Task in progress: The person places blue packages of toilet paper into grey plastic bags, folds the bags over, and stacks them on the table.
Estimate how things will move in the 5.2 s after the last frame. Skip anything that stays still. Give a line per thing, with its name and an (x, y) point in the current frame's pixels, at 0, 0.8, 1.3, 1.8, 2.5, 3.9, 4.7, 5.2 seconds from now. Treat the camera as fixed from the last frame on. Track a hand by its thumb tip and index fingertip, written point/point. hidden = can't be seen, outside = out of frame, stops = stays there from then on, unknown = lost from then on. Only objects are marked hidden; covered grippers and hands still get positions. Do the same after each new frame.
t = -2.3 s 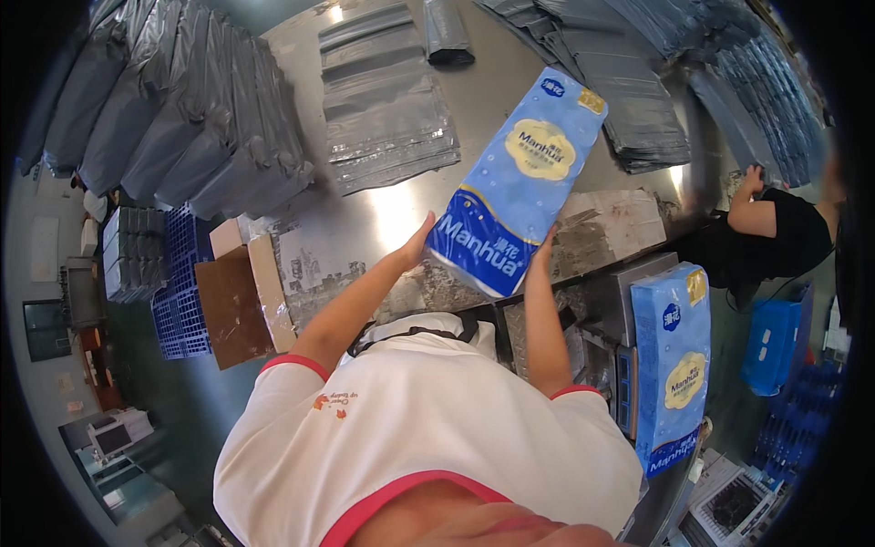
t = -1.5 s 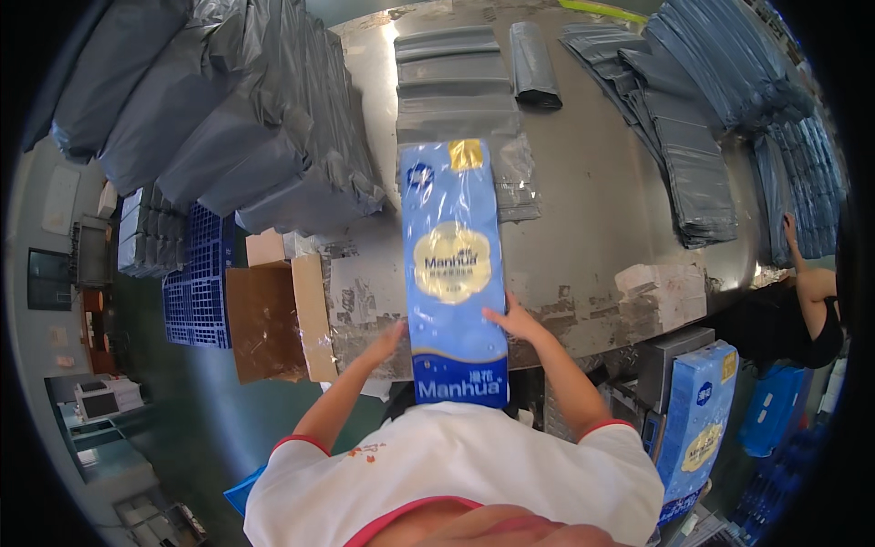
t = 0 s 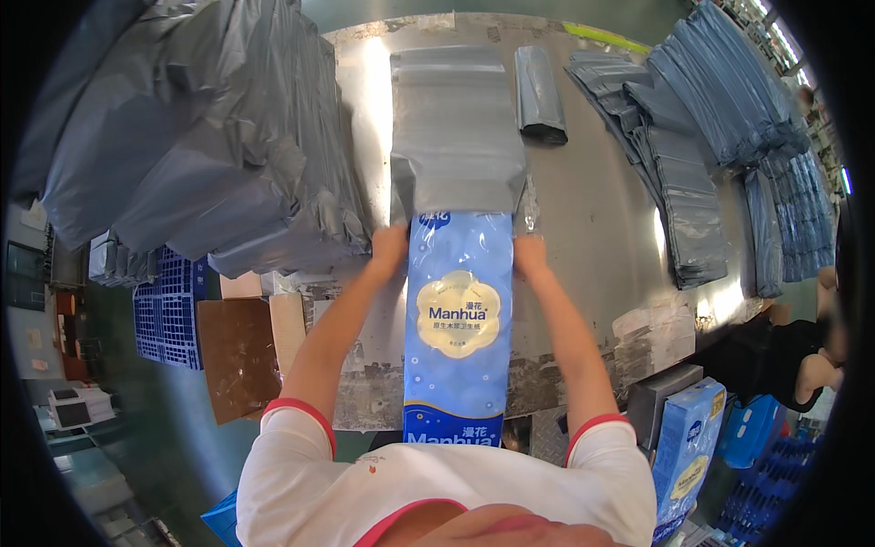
grey plastic bag: (458, 153) (458, 261) (454, 257) (453, 265) (455, 237) (445, 261) (459, 235) (459, 235)
tall stack of grey bagged packages: (212, 144) (212, 144) (212, 144) (212, 144) (212, 144) (212, 144) (231, 131) (184, 119)
left hand: (404, 235)/(402, 235) (449, 380)/(453, 368) (382, 406)/(387, 407) (269, 361)/(265, 346) (383, 332)/(385, 332) (406, 372)/(401, 342) (268, 257)/(304, 243) (252, 250)/(292, 218)
right hand: (513, 242)/(516, 243) (455, 396)/(461, 392) (503, 371)/(496, 375) (532, 376)/(531, 355) (522, 338)/(526, 347) (506, 361)/(493, 351) (349, 241)/(386, 206) (322, 231)/(346, 197)

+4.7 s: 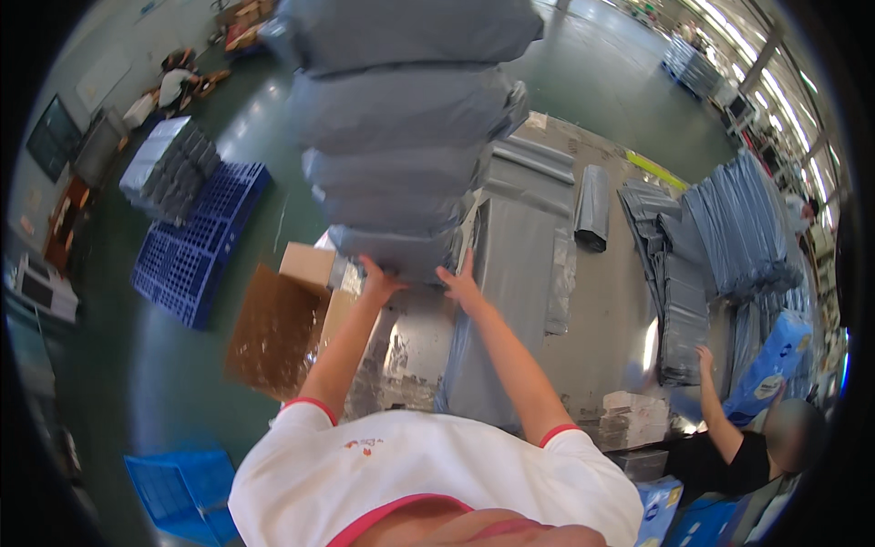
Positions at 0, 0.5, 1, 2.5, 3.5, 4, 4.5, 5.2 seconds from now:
grey plastic bag: (509, 301) (509, 301) (509, 301) (507, 313) (503, 235) (473, 158) stops
tall stack of grey bagged packages: (399, 144) (369, 105) (388, 71) (404, 86) stops
blue toilet paper package: (658, 509) (658, 509) (658, 509) (658, 509) (658, 509) (658, 509) (660, 489) (645, 478)
left hand: (358, 255)/(383, 257) (346, 243)/(381, 233) (353, 189)/(384, 187) (527, 255)/(521, 250) (475, 246)/(477, 243) (436, 304)/(436, 297) (456, 387)/(458, 383) (475, 407)/(476, 404)
right hand: (441, 269)/(468, 255) (413, 254)/(435, 235) (413, 197)/(434, 184) (569, 298)/(575, 298) (551, 272)/(535, 273) (485, 287)/(497, 270) (624, 446)/(639, 436) (644, 432)/(644, 433)

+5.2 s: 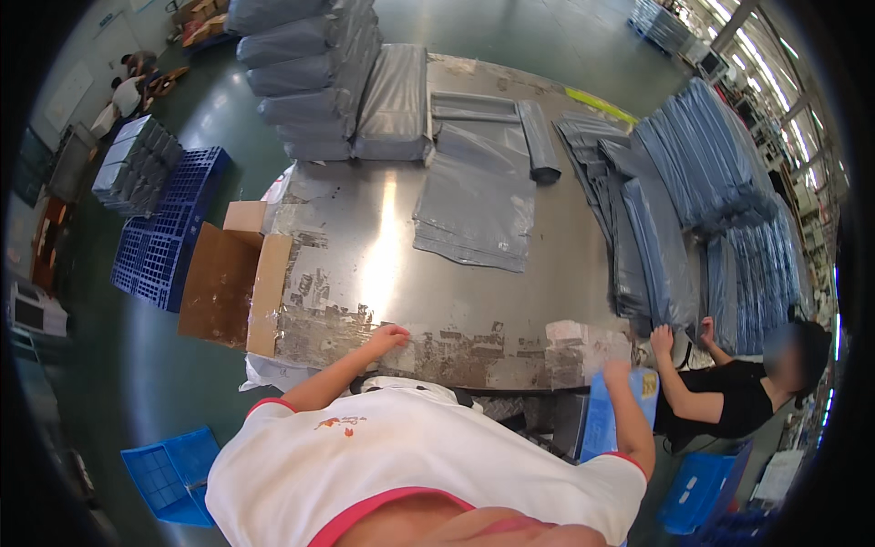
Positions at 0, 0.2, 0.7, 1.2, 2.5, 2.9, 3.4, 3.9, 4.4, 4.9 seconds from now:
blue toilet paper package: (612, 421) (590, 400) (563, 297) (555, 283) (439, 304) (439, 304) (439, 304) hidden hidden hidden
grey plastic bag: (476, 198) (476, 198) (476, 198) (476, 198) (484, 187) (479, 173) (473, 181) (448, 275) (459, 234) (453, 240)
left hand: (405, 337)/(408, 336) (416, 344)/(420, 343) (456, 334)/(458, 330) (509, 320)/(510, 305) (426, 214)/(430, 208) (423, 204)/(423, 199) (413, 237)/(409, 235) (385, 382)/(380, 382) (399, 318)/(398, 327) (349, 352)/(353, 356)
right hand: (608, 368)/(608, 370) (561, 341)/(563, 342) (613, 300)/(614, 307) (566, 343)/(549, 333) (497, 228)/(497, 227) (508, 235)/(510, 235) (494, 263)/(495, 266) (443, 403)/(446, 404) (438, 348)/(434, 352) (458, 359)/(448, 361)

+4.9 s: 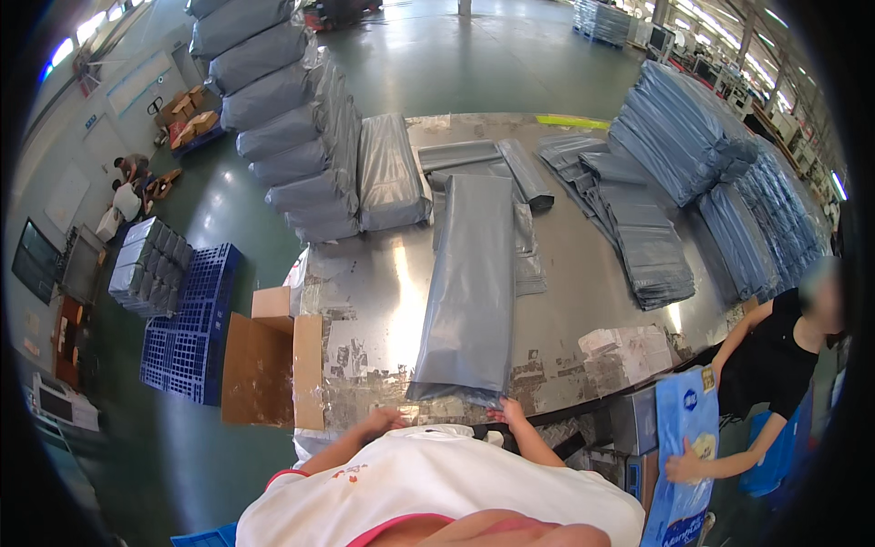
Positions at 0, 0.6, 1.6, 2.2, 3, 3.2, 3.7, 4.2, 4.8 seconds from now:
grey plastic bag: (472, 287) (475, 294) (477, 276) (473, 262) (382, 157) stops
blue toilet paper package: hidden hidden hidden hidden hidden (670, 387) (670, 387) (686, 464) (674, 442)
left hand: (397, 412)/(401, 416) (324, 361)/(324, 340) (424, 350)/(424, 353) (439, 319)/(441, 312) (363, 198)/(361, 203) (393, 266)/(388, 261) (416, 366)/(421, 368) (434, 382)/(436, 382) (413, 411)/(413, 408)
right hand: (503, 397)/(494, 401) (529, 385)/(533, 368) (514, 353)/(510, 358) (508, 328)/(499, 327) (419, 179)/(423, 177) (434, 235)/(442, 226) (624, 372)/(634, 354) (648, 392)/(651, 393) (644, 402)/(646, 400)

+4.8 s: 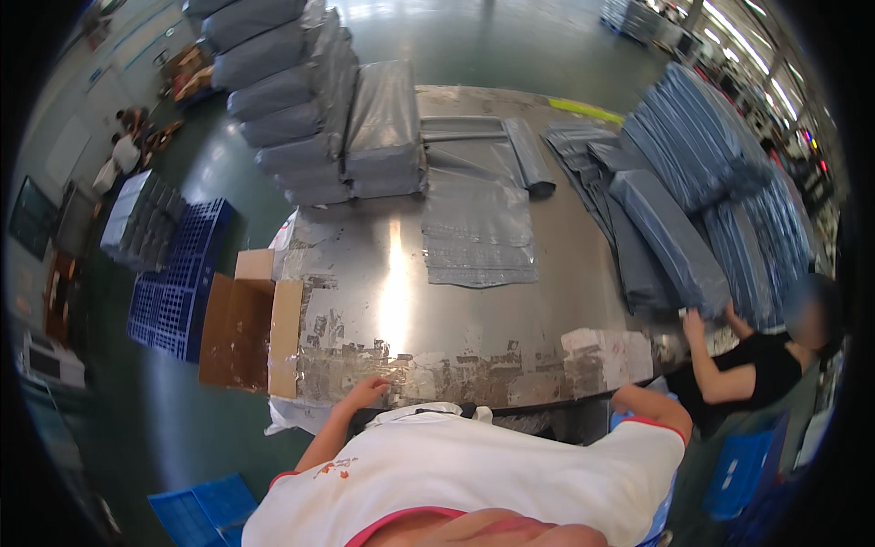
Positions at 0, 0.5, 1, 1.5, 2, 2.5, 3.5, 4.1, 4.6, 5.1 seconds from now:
blue toilet paper package: (643, 458) (595, 363) (571, 330) (543, 334) (496, 301) (463, 307) (463, 307) hidden hidden hidden
grey plastic bag: (477, 219) (477, 219) (477, 219) (477, 219) (477, 219) (474, 183) (473, 192) (462, 304) (454, 273) (454, 279)
left hand: (385, 388)/(386, 384) (414, 366)/(412, 361) (455, 358)/(455, 359) (495, 341)/(507, 345) (447, 355)/(441, 335) (415, 260)/(414, 255) (431, 241)/(427, 245) (408, 414)/(404, 415) (396, 370)/(388, 369) (296, 366)/(302, 367)
right hand: (619, 408)/(621, 406) (567, 279)/(567, 279) (606, 350)/(606, 352) (570, 356)/(555, 348) (519, 339)/(516, 331) (517, 253)/(521, 253) (512, 253)/(514, 254) (460, 439)/(464, 437) (482, 390)/(474, 400) (488, 391)/(482, 391)

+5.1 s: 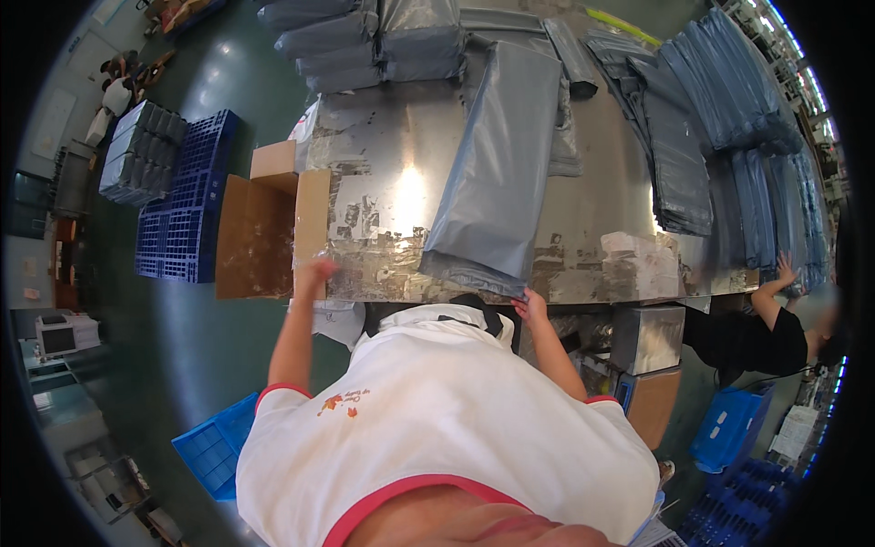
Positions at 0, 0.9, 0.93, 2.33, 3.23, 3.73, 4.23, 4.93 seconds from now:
grey plastic bag: (496, 167) (504, 152) (504, 150) outside outside stops
left hand: (323, 265)/(331, 265) (423, 243)/(429, 235) (424, 238)/(428, 233) (381, 30)/(373, 30) (438, 243)/(440, 245) (446, 260)/(438, 261) (447, 257)/(440, 259) (446, 266)/(441, 261)
right hand: (525, 287)/(518, 287) (536, 264)/(534, 260) (537, 260)/(535, 259) (465, 23)/(458, 26) (621, 345)/(644, 343) (629, 339)/(641, 341) stops

